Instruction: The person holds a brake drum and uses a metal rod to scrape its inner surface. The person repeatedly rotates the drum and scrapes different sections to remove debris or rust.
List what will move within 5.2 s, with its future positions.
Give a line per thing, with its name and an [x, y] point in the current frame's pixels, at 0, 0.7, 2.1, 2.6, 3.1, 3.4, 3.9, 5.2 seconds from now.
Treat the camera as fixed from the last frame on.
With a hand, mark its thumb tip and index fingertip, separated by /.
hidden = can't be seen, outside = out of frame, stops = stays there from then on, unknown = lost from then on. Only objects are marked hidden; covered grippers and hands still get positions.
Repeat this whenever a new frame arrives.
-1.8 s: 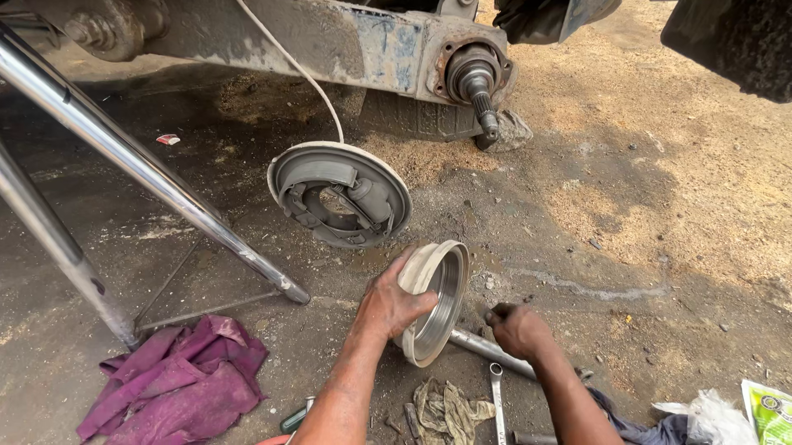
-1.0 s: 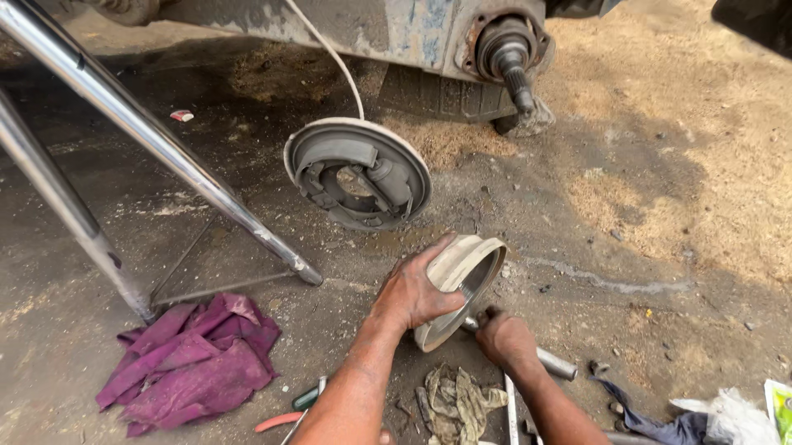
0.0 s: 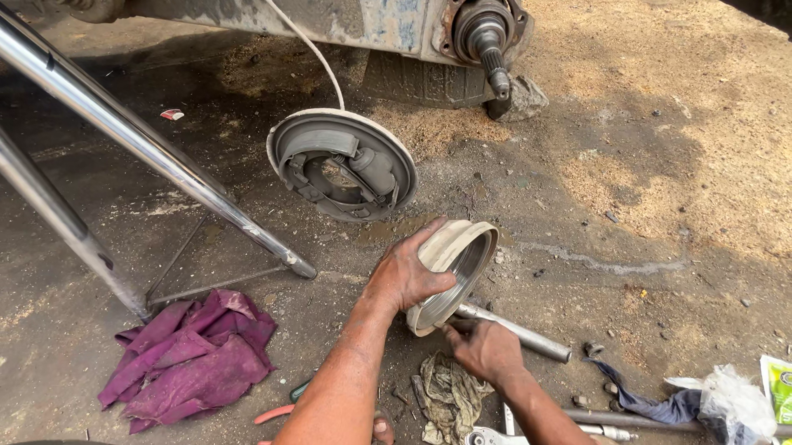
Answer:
right hand: [447, 336]/[455, 334] [451, 339]/[452, 325] [445, 325]/[446, 345] [441, 332]/[437, 326] [443, 324]/[439, 327] [442, 324]/[445, 331] [451, 327]/[461, 323] [441, 318]/[444, 328]

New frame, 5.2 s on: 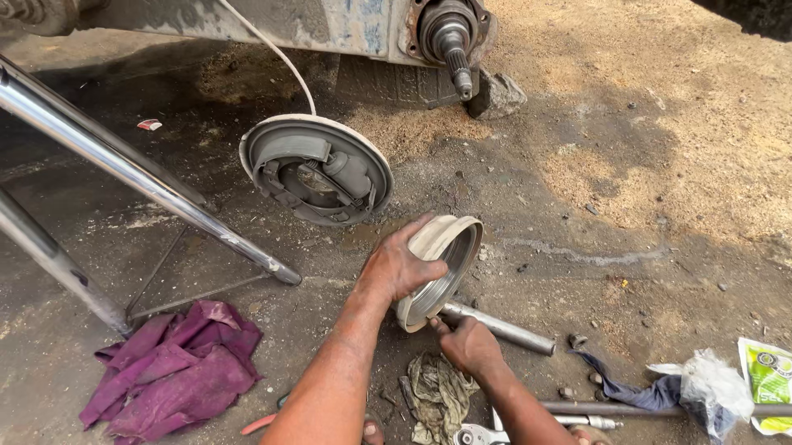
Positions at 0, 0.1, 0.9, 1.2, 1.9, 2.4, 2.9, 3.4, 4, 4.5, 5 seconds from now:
small dark scraping tool: [434, 321] [427, 326] [421, 332] [420, 336] [417, 332] [440, 314] [418, 330] [436, 323] hidden hidden [434, 321]
right hand: [429, 317]/[434, 327] [427, 323]/[427, 335] [426, 326]/[426, 334] [426, 327]/[425, 341] [419, 325]/[421, 329] [432, 319]/[435, 326] [421, 320]/[445, 315] [433, 320]/[452, 337] [437, 315]/[457, 331] [421, 313]/[436, 303] [428, 329]/[448, 346]

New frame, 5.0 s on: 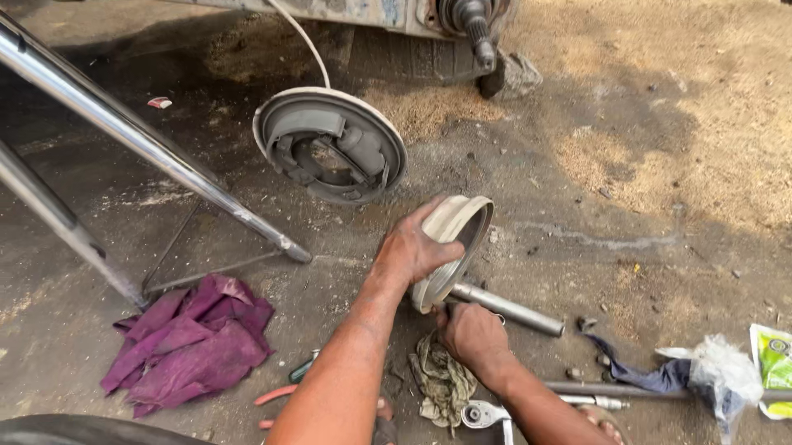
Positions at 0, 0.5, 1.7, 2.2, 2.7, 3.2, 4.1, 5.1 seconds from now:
round metal brake drum: [453, 252] [449, 262] [448, 257] [450, 261] [444, 259] [444, 262] [440, 267] [455, 265]
small dark scraping tool: [438, 309] [428, 317] [444, 303] [432, 319] [453, 295] [474, 273] [466, 301] [463, 302]
left hand: [450, 261]/[437, 202] [450, 265]/[439, 200] [452, 266]/[439, 200] [451, 264]/[439, 200] [445, 265]/[434, 203] [455, 271]/[435, 204] [455, 265]/[432, 203] [477, 260]/[458, 203]
right hand: [432, 317]/[451, 334] [437, 309]/[454, 332] [435, 304]/[448, 314] [431, 306]/[435, 315] [435, 323]/[446, 331] [474, 258]/[475, 277] [462, 295]/[472, 296] [458, 303]/[476, 308]

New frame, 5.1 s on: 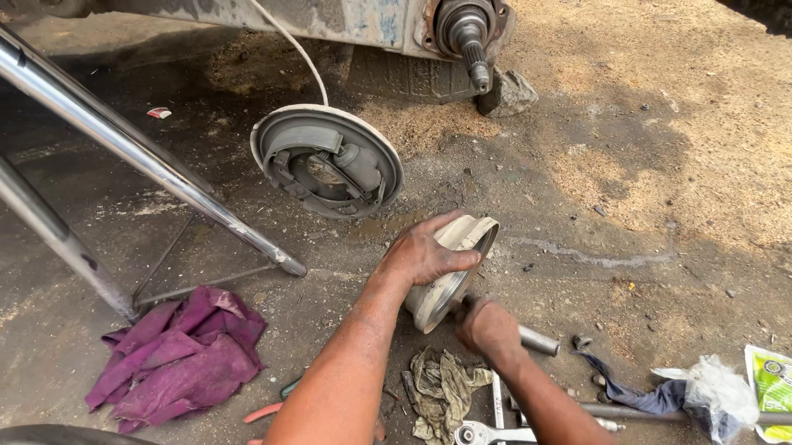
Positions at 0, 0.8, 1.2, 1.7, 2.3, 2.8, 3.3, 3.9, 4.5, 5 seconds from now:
small dark scraping tool: [462, 308] [457, 312] [463, 302] [445, 329] [441, 325] [473, 308] [460, 310] [474, 277] [458, 315] [462, 304]
left hand: [476, 267]/[456, 210] [471, 268]/[454, 211] [467, 263]/[447, 209] [468, 261]/[450, 204] [464, 263]/[449, 208] [451, 256]/[432, 208] [456, 249]/[439, 205] [466, 270]/[449, 211] [459, 281]/[450, 218] [462, 286]/[448, 222]
right hand: [457, 309]/[474, 315] [456, 320]/[461, 321] [462, 308]/[475, 318] [451, 311]/[454, 304] [448, 321]/[445, 312] [471, 315]/[475, 314] [452, 324]/[452, 322] [474, 293]/[478, 297] [452, 307]/[455, 308] [454, 307]/[466, 310]

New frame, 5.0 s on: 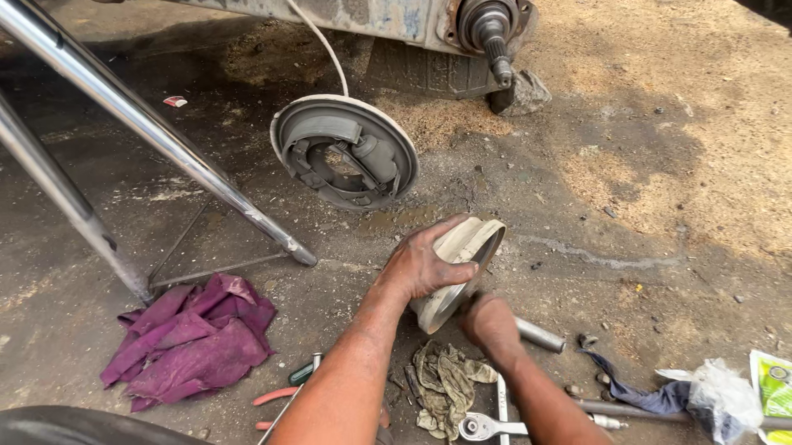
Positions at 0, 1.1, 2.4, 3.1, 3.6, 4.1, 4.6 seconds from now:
small dark scraping tool: [468, 304] [442, 331] [457, 311] [446, 328] [470, 305] [454, 326] [473, 300]
right hand: [460, 307]/[471, 310] [443, 314]/[447, 330] [459, 314]/[467, 310] [457, 326]/[476, 331] [466, 311]/[483, 323] [453, 319]/[472, 336] [466, 310]/[477, 319]

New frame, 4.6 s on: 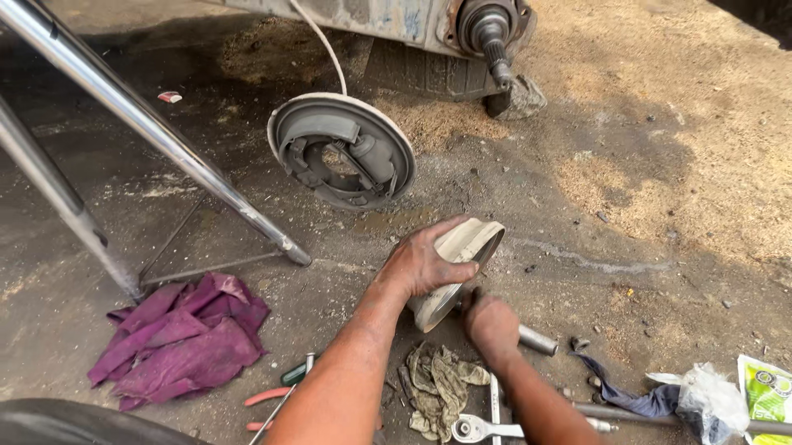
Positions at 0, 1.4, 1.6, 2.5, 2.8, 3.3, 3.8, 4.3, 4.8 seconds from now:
small dark scraping tool: [469, 299] [477, 286] [466, 302] [467, 304] [456, 315] [447, 332] [434, 334] [453, 325] [458, 306]
left hand: [468, 281]/[460, 219] [468, 263]/[452, 208] [469, 261]/[454, 203] [468, 273]/[455, 214] [464, 276]/[450, 216] [469, 273]/[457, 209] [468, 272]/[459, 210] [466, 278]/[454, 214] [466, 283]/[460, 218]
right hand: [461, 309]/[472, 317] [474, 295]/[482, 302] [468, 298]/[474, 305] [463, 307]/[462, 307] [450, 317]/[454, 333] [446, 319]/[441, 333] [442, 318]/[438, 330] [448, 317]/[450, 337] [441, 318]/[451, 341]

